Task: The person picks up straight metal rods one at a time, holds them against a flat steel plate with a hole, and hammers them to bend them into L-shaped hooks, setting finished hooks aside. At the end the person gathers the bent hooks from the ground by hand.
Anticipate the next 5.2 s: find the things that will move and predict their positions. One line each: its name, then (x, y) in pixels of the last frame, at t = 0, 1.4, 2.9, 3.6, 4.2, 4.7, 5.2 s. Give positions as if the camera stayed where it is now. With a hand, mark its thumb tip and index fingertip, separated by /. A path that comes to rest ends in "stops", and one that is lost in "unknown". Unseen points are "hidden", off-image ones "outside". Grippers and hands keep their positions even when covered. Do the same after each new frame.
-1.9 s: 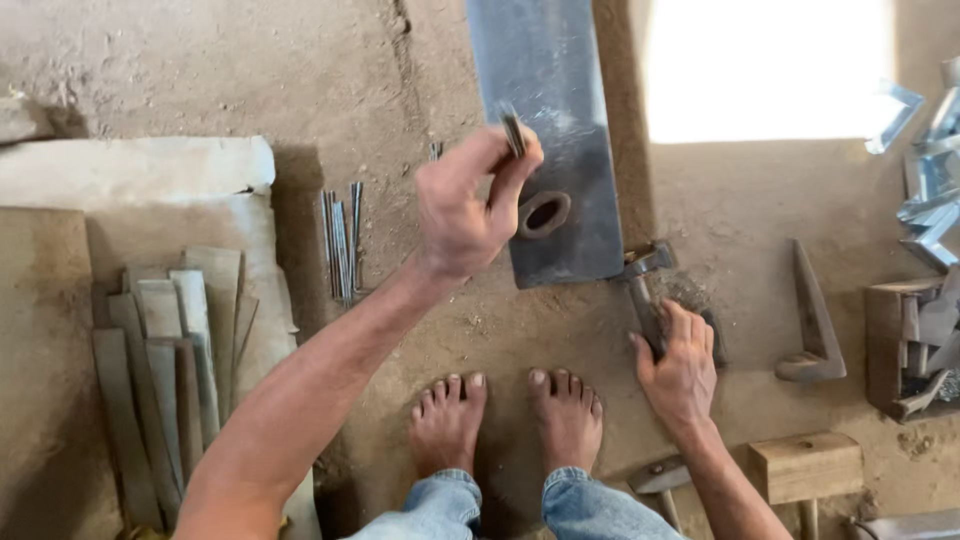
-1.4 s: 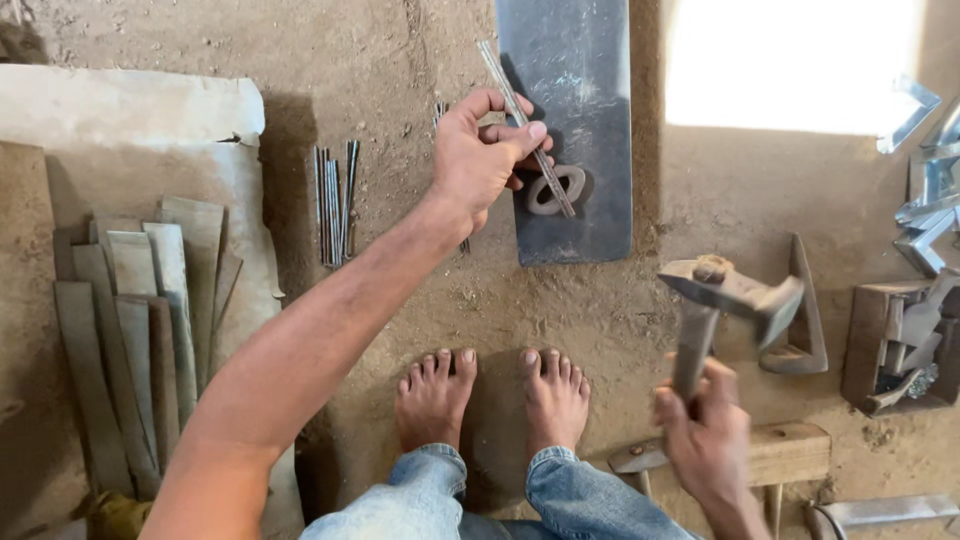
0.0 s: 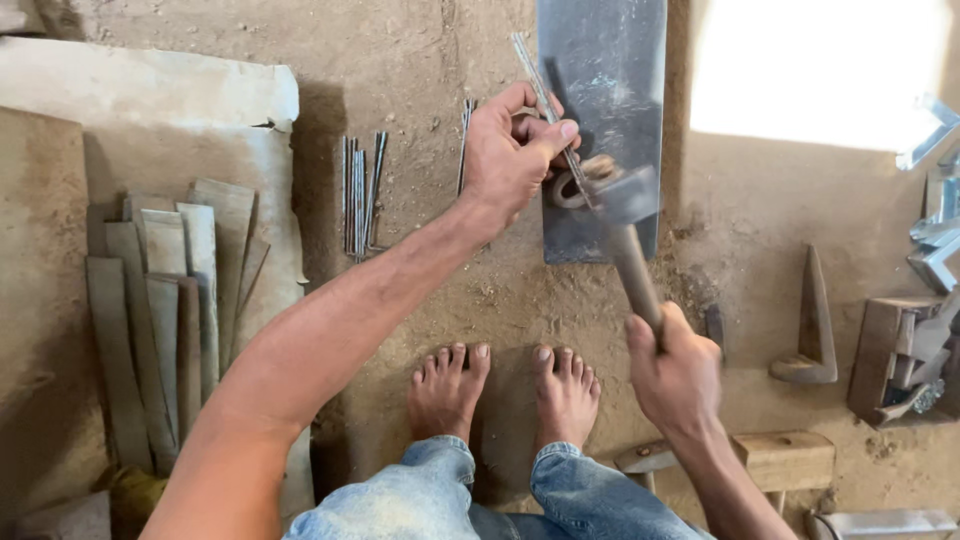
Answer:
cross-peen hammer with wooden handle: (630, 255) (816, 465) (669, 221) (703, 180) (713, 185) (668, 288) (664, 293)
bunch of thin metal rods: (554, 120) hidden hidden outside outside (378, 122) (376, 134)
left hand: (567, 127)/(558, 118) (582, 120)/(567, 120) (590, 109)/(572, 122) (615, 20)/(578, 24) (606, 22)/(576, 27) (375, 159)/(368, 145) (465, 152)/(468, 141)
right hand: (641, 331)/(651, 344) (742, 427)/(725, 379) (661, 298)/(658, 327) (676, 275)/(725, 238) (694, 284)/(734, 249) (679, 347)/(684, 332) (653, 340)/(656, 328)

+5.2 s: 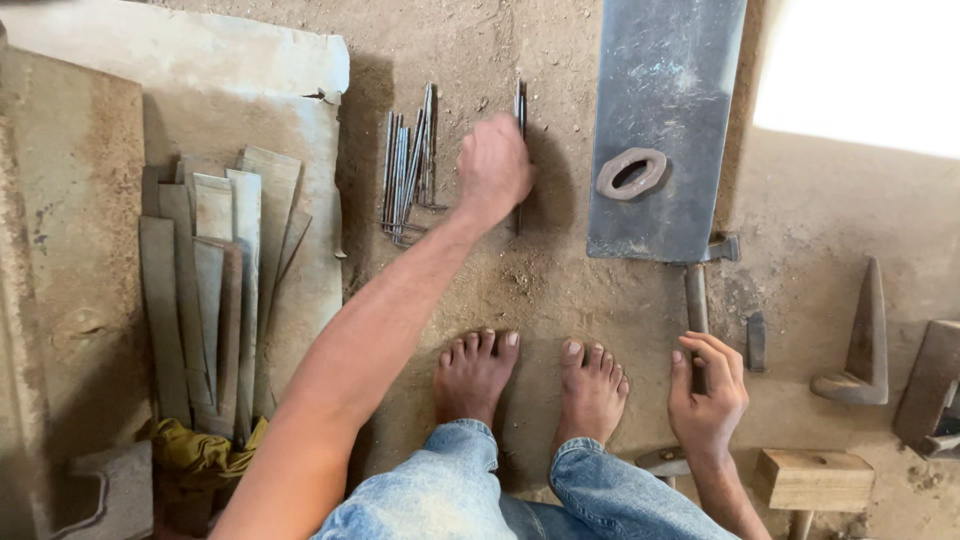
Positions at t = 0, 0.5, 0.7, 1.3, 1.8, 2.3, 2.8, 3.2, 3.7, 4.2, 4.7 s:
bunch of thin metal rods: (521, 150) (528, 155) (521, 157) (507, 166) (493, 166) (509, 172) stops
single thin metal rod: hidden hidden hidden hidden (482, 154) (480, 166) (466, 162) (466, 164) (459, 162) (473, 166) (487, 153)
left hand: (504, 149)/(508, 139) (502, 144)/(511, 145) (522, 138)/(512, 140) (501, 155)/(495, 144) (492, 162)/(492, 153) (484, 161)/(478, 153) (473, 161)/(471, 149) (476, 162)/(479, 146) (466, 160)/(459, 146) (482, 158)/(480, 164) (512, 172)/(492, 166)
right hand: (680, 352)/(685, 340) (674, 350)/(679, 339) (670, 353)/(673, 345) (664, 357)/(665, 350) (665, 355)/(667, 348) (664, 358)/(664, 350) (668, 362)/(669, 353) (667, 362)/(669, 355) (667, 362)/(669, 355) (572, 330)/(570, 307) (520, 274)/(522, 225)

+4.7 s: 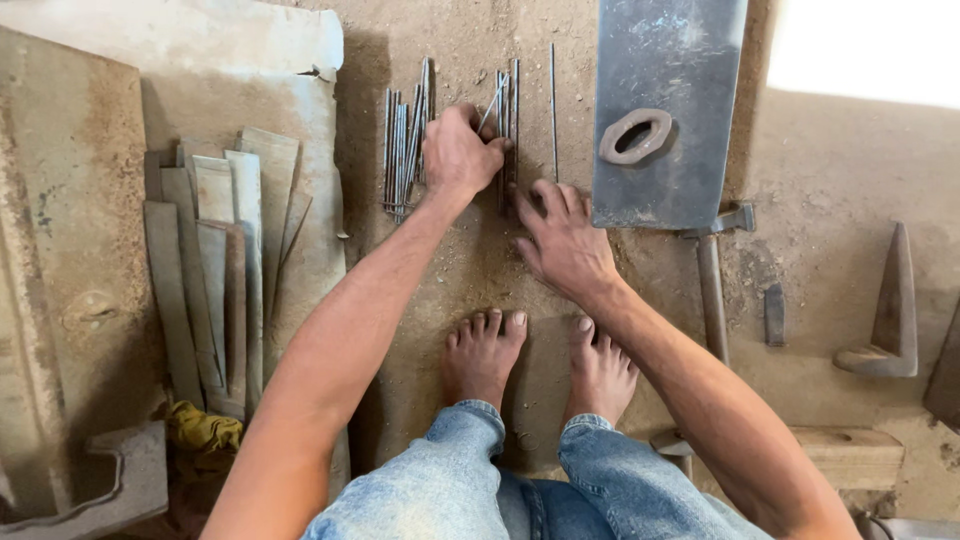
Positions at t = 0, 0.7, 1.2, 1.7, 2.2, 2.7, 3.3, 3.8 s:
bunch of thin metal rods: (506, 135) (501, 141) (504, 140) (500, 136) (502, 136) (484, 146) (698, 11) outside
single thin metal rod: (516, 127) (542, 119) (544, 122) (544, 122) (544, 122) (544, 122) hidden hidden
single thin metal rod: (483, 120) (493, 130) (481, 134) (533, 130) (533, 130) (533, 130) hidden hidden
left hand: (509, 138)/(488, 134) (499, 130)/(506, 121) (487, 134)/(485, 123) (504, 111)/(495, 113) (500, 119)/(493, 115) (491, 135)/(483, 121) (708, 16)/outside (707, 12)/outside
right hand: (520, 245)/(520, 193) (530, 221)/(545, 164) (531, 216)/(545, 170) (559, 214)/(560, 179) (555, 245)/(556, 216) (612, 277)/(616, 251) (676, 175)/(711, 124) (698, 119)/(727, 80)

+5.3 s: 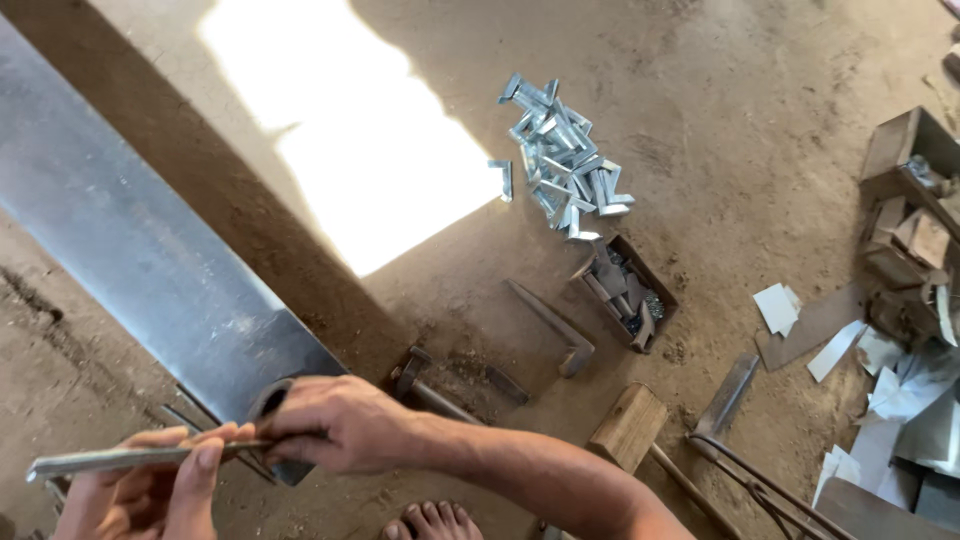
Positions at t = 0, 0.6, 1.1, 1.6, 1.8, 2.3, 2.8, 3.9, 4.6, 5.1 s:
cross-peen hammer with wooden handle: (439, 402) (409, 396) (384, 390) (481, 406) (431, 405) (427, 418) (392, 421) (371, 382) (381, 373) (497, 494)
bunch of thin metal rods: (150, 456) (190, 404) (196, 370) (226, 369) (226, 370) (224, 371) (223, 372) (212, 376) (211, 377) (202, 384)
left hand: (202, 436)/(173, 423) (208, 400)/(195, 394) (199, 363)/(175, 347) (232, 365)/(212, 357) (233, 365)/(211, 355) (232, 367)/(211, 359) (231, 368)/(209, 362) (226, 371)/(205, 374) (223, 373)/(208, 376) (219, 377)/(205, 387)
right hand: (279, 462)/(261, 437) (299, 396)/(265, 372) (395, 395)/(397, 358) (513, 468)/(523, 438) (473, 467)/(477, 470) (434, 474)/(443, 477) (427, 462)/(435, 459) (448, 435)/(467, 440) (453, 434)/(472, 440) (458, 488)/(449, 461)

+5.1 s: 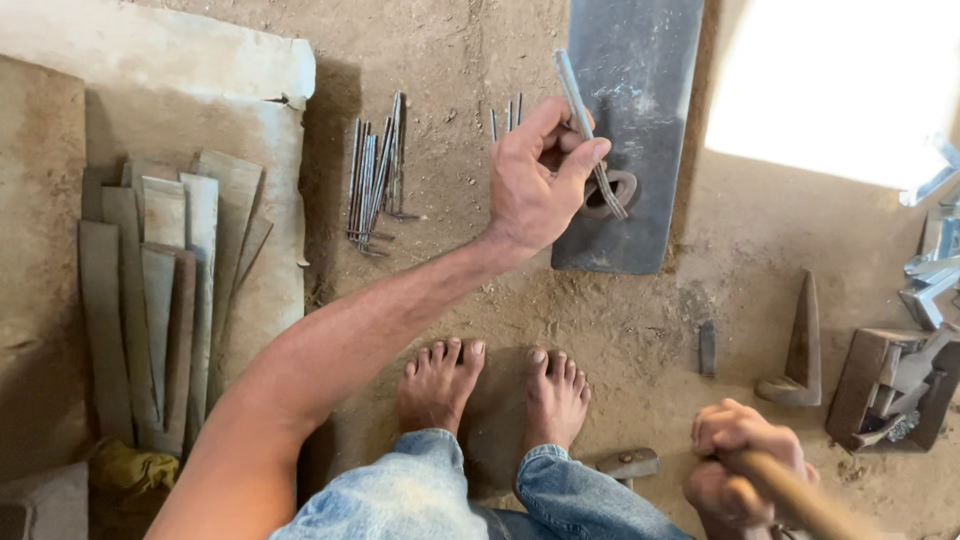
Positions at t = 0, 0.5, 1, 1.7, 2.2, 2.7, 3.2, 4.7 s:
cross-peen hammer with wooden handle: (795, 495) (647, 269) (853, 446) (707, 327) (700, 332) (665, 267) (787, 298) (689, 299)
bunch of thin metal rods: (586, 135) (587, 130) (595, 140) (599, 143) (602, 145) (601, 145) (611, 56) (604, 338)
left hand: (602, 142)/(586, 140) (606, 149)/(592, 150) (611, 151)/(593, 154) (611, 155)/(594, 156) (610, 157)/(592, 163) (610, 150)/(592, 158) (619, 58)/(593, 64) (610, 315)/(629, 308)
right hand: (737, 441)/(718, 403) (675, 358)/(677, 362) (726, 404)/(709, 388) (683, 364)/(676, 368) (668, 349)/(672, 355) (665, 343)/(670, 361) (704, 360)/(734, 356) (628, 402)/(580, 394)

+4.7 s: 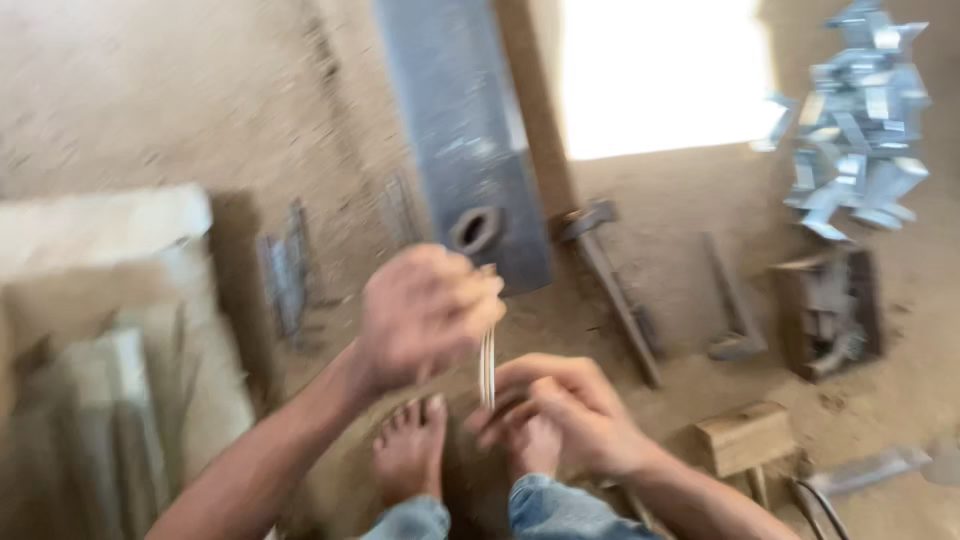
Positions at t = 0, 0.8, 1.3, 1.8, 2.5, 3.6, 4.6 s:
cross-peen hammer with wooden handle: (607, 278) (607, 278) (607, 278) (593, 261) (587, 283) (584, 250) (589, 243)
bunch of thin metal rods: (489, 345) (460, 339) (480, 332) (430, 126) (457, 193) (454, 191) (450, 187)
left hand: (478, 324)/(486, 313) (449, 338)/(458, 311) (480, 333)/(488, 303) (452, 143)/(449, 125) (443, 168)/(440, 153) (439, 163)/(435, 153) (436, 164)/(431, 157)
right hand: (536, 395)/(496, 402) (495, 393)/(490, 384) (500, 381)/(496, 368) (598, 308)/(617, 279) (596, 347)/(596, 342) (602, 320)/(604, 330) (613, 320)/(617, 322)

